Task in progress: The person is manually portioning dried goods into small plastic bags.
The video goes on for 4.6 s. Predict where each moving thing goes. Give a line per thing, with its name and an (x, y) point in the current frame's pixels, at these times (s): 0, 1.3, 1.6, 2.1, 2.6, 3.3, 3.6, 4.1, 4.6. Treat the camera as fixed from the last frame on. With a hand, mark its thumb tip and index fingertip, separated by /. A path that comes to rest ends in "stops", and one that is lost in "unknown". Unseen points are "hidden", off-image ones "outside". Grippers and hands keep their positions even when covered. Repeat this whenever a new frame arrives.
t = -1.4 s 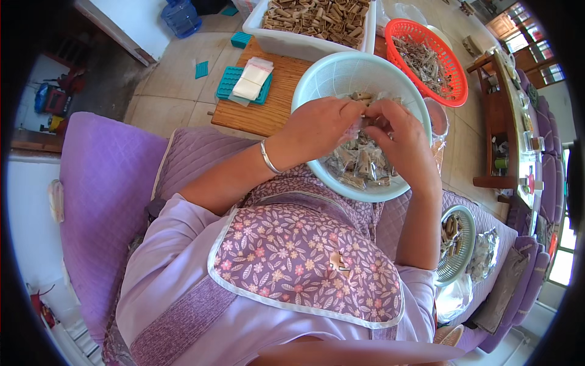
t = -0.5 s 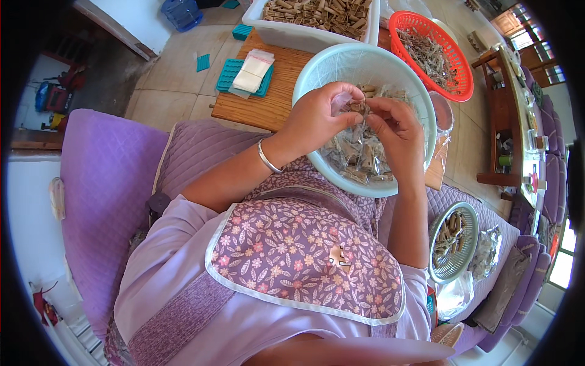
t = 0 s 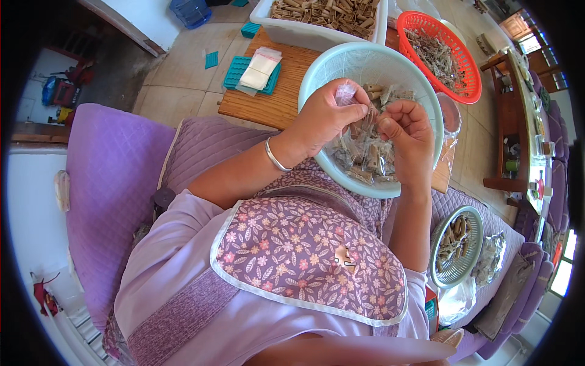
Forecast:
bundle of small clear plastic bags: (345, 95) (347, 104) (347, 112) (343, 116) (343, 125) (338, 129) (333, 133) (322, 116) (343, 135)
small clear plastic bag: (367, 124) (368, 126) (370, 124) (366, 121) (367, 142) (363, 159) (362, 163) (364, 167) (357, 169)
portion of dried brown herb pieces: (363, 125) (362, 133) (364, 123) (363, 123) (365, 142) (358, 161) (358, 164) (359, 168) (356, 171)
left hand: (368, 106)/(365, 104) (371, 124)/(370, 104) (370, 137)/(376, 97) (367, 144)/(372, 94) (366, 159)/(371, 108) (362, 145)/(365, 137) (354, 145)/(356, 144) (349, 108)/(348, 106) (367, 125)/(373, 113)
right hand: (380, 123)/(388, 106) (393, 118)/(394, 111) (394, 117)/(397, 109) (387, 116)/(389, 107) (436, 131)/(437, 131) (384, 153)/(392, 148) (391, 157)/(393, 152) (379, 159)/(389, 150) (361, 139)/(357, 135)

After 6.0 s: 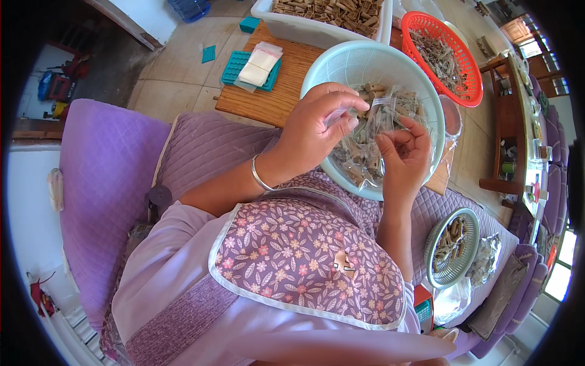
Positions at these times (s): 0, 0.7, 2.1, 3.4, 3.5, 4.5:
bundle of small clear plastic bags: (336, 116) (337, 114) (322, 85) (353, 100) (355, 102) (345, 78)
small clear plastic bag: (379, 117) (378, 119) (355, 76) (382, 98) (384, 100) (364, 58)
portion of dried brown herb pieces: hidden hidden (414, 87) (446, 104) (445, 103) (422, 112)
left hand: (356, 122)/(361, 105) (358, 126)/(362, 115) (345, 87)/(341, 74) (371, 97)/(367, 85) (374, 98)/(371, 90) (384, 97)/(370, 63)
right hand: (380, 137)/(402, 121) (382, 138)/(403, 121) (416, 89)/(409, 80) (451, 110)/(447, 92) (450, 111)/(445, 92) (417, 115)/(421, 102)

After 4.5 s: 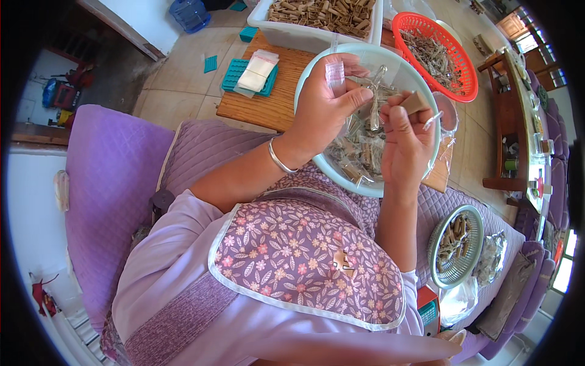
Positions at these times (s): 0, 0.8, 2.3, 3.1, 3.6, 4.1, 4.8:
bundle of small clear plastic bags: (335, 77) (340, 65) hidden hidden (363, 110) (354, 107) (345, 106)
small clear plastic bag: (352, 57) (346, 46) (372, 98) (370, 115) (368, 117) (372, 117) (372, 122)
portion of dried brown herb pieces: (412, 104) (404, 129) (404, 106) (382, 105) (372, 105) (369, 117) (357, 123)
left hand: (372, 92)/(359, 61) (361, 83)/(344, 51) (359, 108)/(360, 91) (361, 114)/(361, 104) (361, 123)/(368, 96) (362, 128)/(372, 100) (364, 126)/(371, 100)
right hand: (406, 107)/(410, 95) (382, 121)/(384, 116) (405, 117)/(416, 105) (382, 114)/(395, 105) (376, 114)/(383, 104) (384, 104)/(391, 96) (394, 109)/(398, 103)

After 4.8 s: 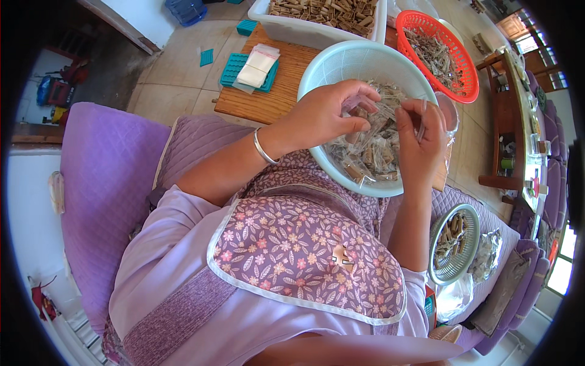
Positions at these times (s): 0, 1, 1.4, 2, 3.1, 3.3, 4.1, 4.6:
bundle of small clear plastic bags: (350, 106) (355, 127) (347, 121) (350, 122) (338, 130) (353, 115) (353, 120) (354, 122)
small clear plastic bag: (377, 124) (370, 140) (376, 145) (370, 159) (371, 160) (368, 163) hidden hidden
portion of dried brown herb pieces: (362, 124) (365, 139) (365, 147) (365, 159) (365, 162) (362, 160) hidden hidden
left hand: (369, 127)/(376, 101) (365, 153)/(375, 100) (369, 147)/(370, 102) (371, 147)/(373, 114) (358, 145)/(359, 140) (377, 139)/(380, 117) (360, 81)/(352, 59) (375, 103)/(385, 94)
right hand: (400, 111)/(404, 105) (382, 131)/(384, 125) (415, 151)/(419, 149) (384, 147)/(388, 144) (396, 155)/(399, 156) (387, 153)/(390, 155) (500, 139)/(501, 135) (359, 132)/(368, 126)

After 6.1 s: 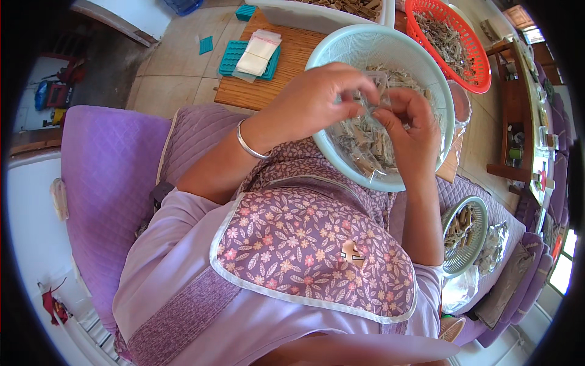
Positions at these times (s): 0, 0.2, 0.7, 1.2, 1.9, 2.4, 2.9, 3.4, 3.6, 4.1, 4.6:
bundle of small clear plastic bags: (345, 96) (336, 85) (333, 81) (317, 83) (296, 87) (344, 73) (344, 79) (342, 89) (335, 112) (339, 96) hidden
small clear plastic bag: (370, 108) (367, 95) (365, 93) (364, 81) (342, 60) (377, 67) (383, 84) (384, 86) (380, 88) (384, 84) (379, 101)
portion of dried brown herb pieces: hidden hidden hidden hidden (346, 88) (397, 114) (411, 123) (403, 114) (377, 114) (372, 119) (386, 97)
left hand: (357, 110)/(370, 100) (355, 98)/(368, 76) (351, 95)/(361, 75) (346, 99)/(352, 86) (323, 55)/(324, 55) (373, 78)/(359, 64) (376, 91)/(364, 71) (372, 99)/(361, 80) (367, 95)/(357, 77) (369, 104)/(355, 85) (370, 123)/(365, 114)
right hand: (380, 114)/(388, 100) (376, 106)/(390, 81) (371, 107)/(387, 74) (375, 85)/(388, 56) (351, 92)/(357, 79) (392, 120)/(399, 97) (399, 129)/(411, 112) (396, 125)/(403, 109) (383, 125)/(391, 109) (381, 122)/(381, 105) (401, 115)/(409, 104)

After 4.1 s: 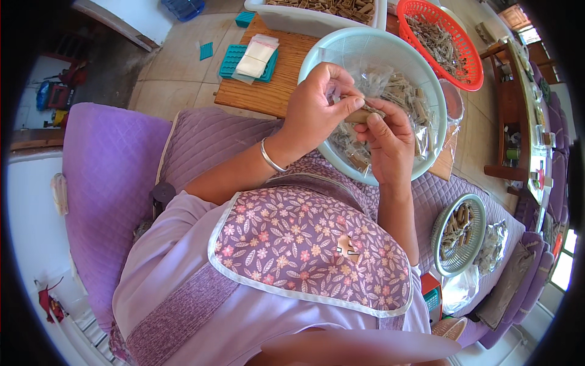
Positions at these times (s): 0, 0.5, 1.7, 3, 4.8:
bundle of small clear plastic bags: (332, 93) hidden (354, 108) (363, 137) hidden
small clear plastic bag: (374, 81) (371, 98) (370, 111) (386, 146) (383, 125)
portion of dried brown herb pieces: (364, 114) (376, 91) (374, 106) (383, 149) (378, 128)
left hand: (361, 100)/(347, 83) (363, 119)/(358, 110) (371, 119)/(372, 89) (373, 152)/(386, 94) (371, 107)/(373, 110)
right hand: (373, 117)/(373, 101) (390, 108)/(398, 96) (380, 114)/(384, 107) (418, 113)/(423, 112) (401, 114)/(405, 103)

